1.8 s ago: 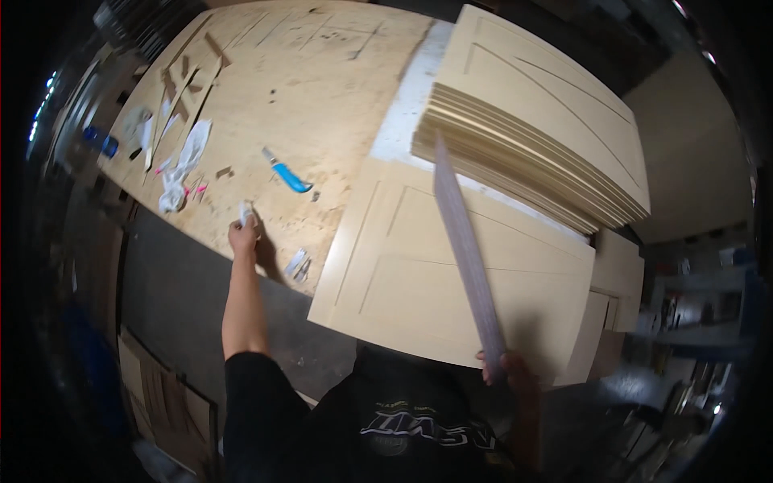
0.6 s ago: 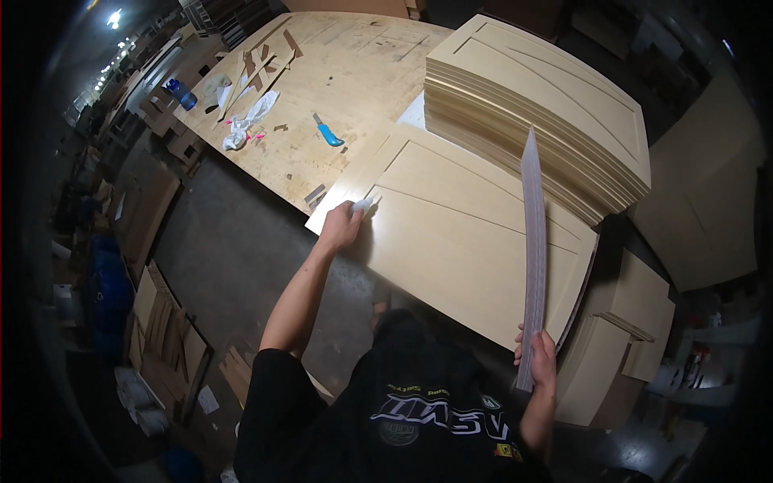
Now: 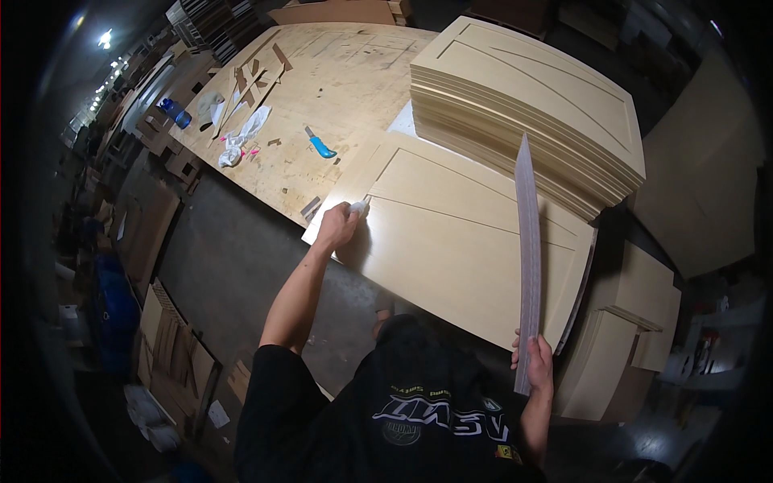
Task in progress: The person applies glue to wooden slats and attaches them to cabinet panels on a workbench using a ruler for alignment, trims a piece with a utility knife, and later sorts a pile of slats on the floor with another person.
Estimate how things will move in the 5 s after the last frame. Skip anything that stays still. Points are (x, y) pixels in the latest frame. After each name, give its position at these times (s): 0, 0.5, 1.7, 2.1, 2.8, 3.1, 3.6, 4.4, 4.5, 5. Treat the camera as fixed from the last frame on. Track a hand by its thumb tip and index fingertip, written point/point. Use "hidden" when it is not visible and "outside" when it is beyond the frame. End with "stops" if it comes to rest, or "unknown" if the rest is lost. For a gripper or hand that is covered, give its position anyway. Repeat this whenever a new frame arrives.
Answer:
small white glue bottle: (359, 208) (359, 213) (526, 322) (526, 325) (315, 186) (305, 200) (304, 193) stops
long pointed wooden slat: (538, 257) (540, 259) (593, 324) (595, 311) (513, 243) (446, 263) (443, 259) (453, 267) (456, 269) (460, 269)
left hand: (357, 209)/(350, 210) (357, 215)/(350, 212) (517, 326)/(529, 317) (524, 329)/(532, 321) (320, 189)/(319, 189) (302, 198)/(298, 201) (394, 225)/(393, 206) (375, 222)/(377, 205) (376, 220)/(377, 203) unknown

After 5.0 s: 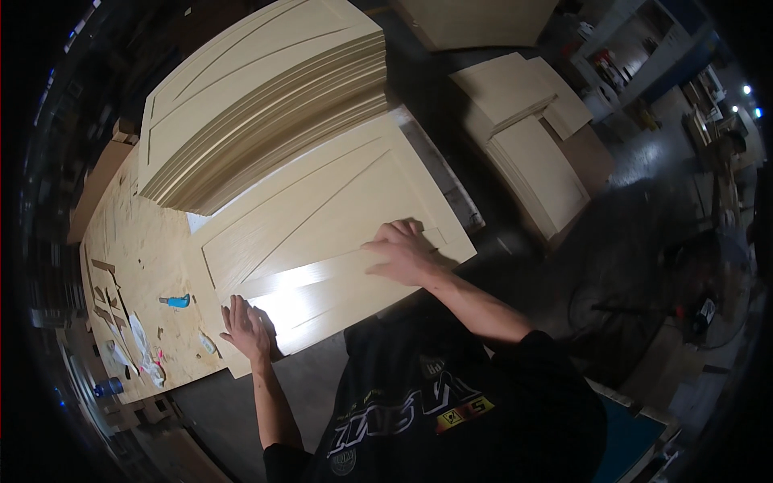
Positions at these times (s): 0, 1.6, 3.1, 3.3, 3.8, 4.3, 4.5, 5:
right hand: (373, 269)/(367, 248) (457, 227)/(468, 203) (248, 291)/(232, 270) stops

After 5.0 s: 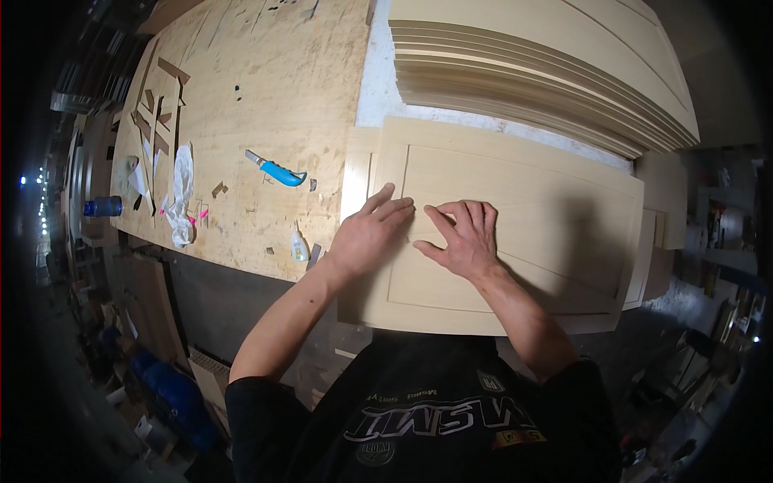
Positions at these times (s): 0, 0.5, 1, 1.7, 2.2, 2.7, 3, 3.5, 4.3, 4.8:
left hand: (398, 229)/(410, 209) (404, 233)/(422, 207) (382, 227)/(406, 202) (380, 227)/(396, 201) (378, 222)/(392, 196) (382, 225)/(394, 203) (390, 228)/(402, 203) (405, 218)/(413, 201) (415, 221)/(413, 214) (406, 222)/(412, 208)
right hand: (423, 241)/(432, 210) (433, 240)/(444, 207) (605, 263)/(629, 257) (617, 279)/(622, 266) (597, 295)/(615, 279) (591, 297)/(604, 278) (593, 295)/(602, 271) (627, 325)/(618, 304) (626, 343)/(614, 326) (608, 290)/(615, 270)

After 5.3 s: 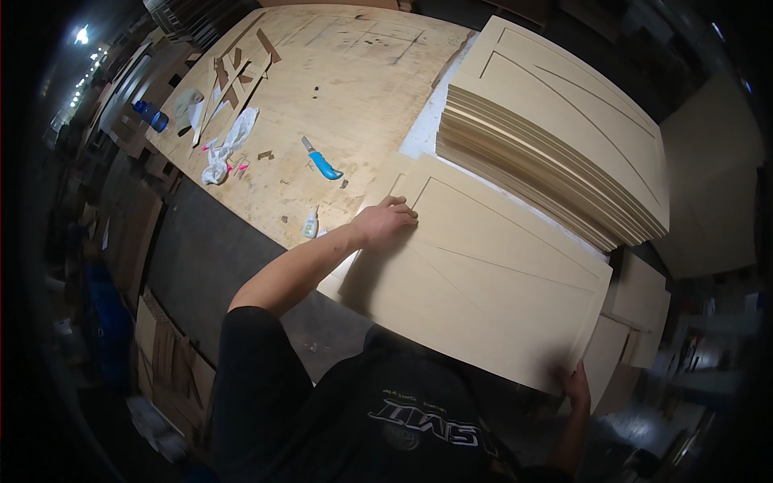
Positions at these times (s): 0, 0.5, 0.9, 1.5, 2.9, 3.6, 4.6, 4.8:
left hand: (399, 234)/(414, 223) (402, 235)/(417, 221) (415, 276)/(411, 244) (412, 273)/(409, 238) (389, 228)/(378, 199) (393, 230)/(385, 201) (397, 231)/(390, 203) (399, 232)/(393, 205)
right hand: (560, 367)/(568, 354) (559, 366)/(568, 352) (545, 368)/(563, 356) (530, 371)/(552, 362) (554, 364)/(564, 353) (557, 365)/(563, 355) (557, 366)/(571, 359) (559, 364)/(571, 358)

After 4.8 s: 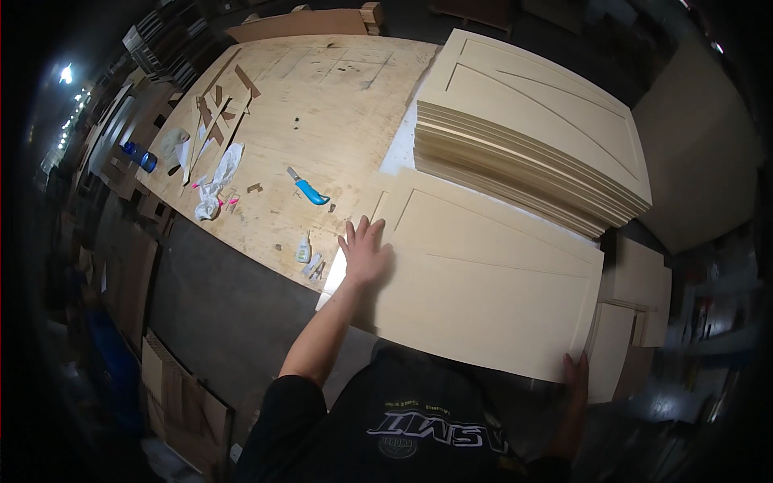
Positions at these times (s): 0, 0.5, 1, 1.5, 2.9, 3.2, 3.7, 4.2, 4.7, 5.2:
black smartphone: hidden hidden hidden hidden hidden hidden hidden hidden (313, 342) (407, 336)
left hand: (388, 246)/(380, 221) (406, 260)/(402, 241) (402, 278)/(399, 254) (414, 272)/(412, 252) (423, 272)/(421, 249) (362, 356)/(352, 342) (390, 359)/(397, 349) (384, 357)/(386, 348) (311, 347)/(312, 342) (374, 297)/(385, 293)
right hand: (566, 355)/(578, 347) (567, 353)/(583, 347) (541, 360)/(559, 347) (538, 343)/(552, 333) (575, 328)/(589, 321) (531, 311)/(544, 300) (467, 305)/(475, 290) (467, 308)/(475, 290) (428, 310)/(426, 296) (413, 327)/(387, 337)

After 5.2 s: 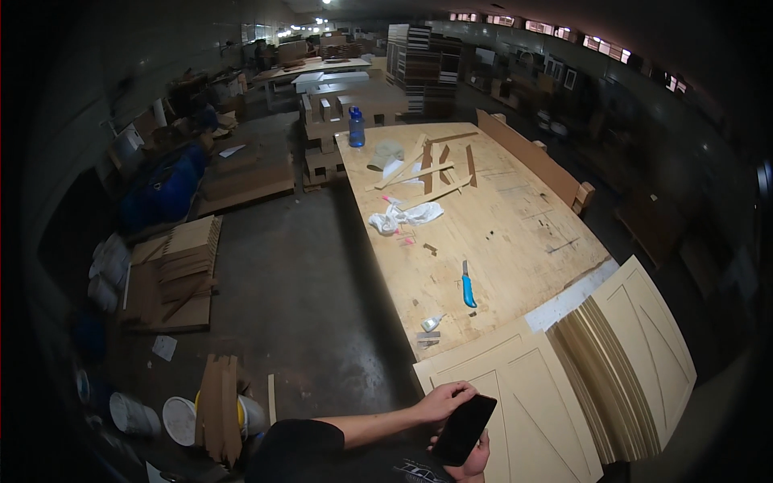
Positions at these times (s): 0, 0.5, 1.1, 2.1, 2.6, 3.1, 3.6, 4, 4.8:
black smartphone: (465, 430) (471, 426) (485, 444) (485, 450) (482, 453) (408, 417) (375, 424) hidden hidden
left hand: (474, 390)/(477, 394) (468, 388)/(471, 394) (464, 406)/(470, 431) (469, 432)/(473, 444) (492, 432)/(498, 454) (420, 402)/(426, 420) (378, 432)/(373, 430) (394, 432)/(387, 434) (492, 374)/(496, 343)
right hand: (476, 427)/(452, 420) (509, 432)/(472, 417) (554, 442)/(526, 424) (555, 439)/(522, 422) (553, 435)/(519, 416) (552, 464)/(533, 446) (558, 474)/(548, 460) (552, 482)/(544, 471) (535, 451)/(544, 450)

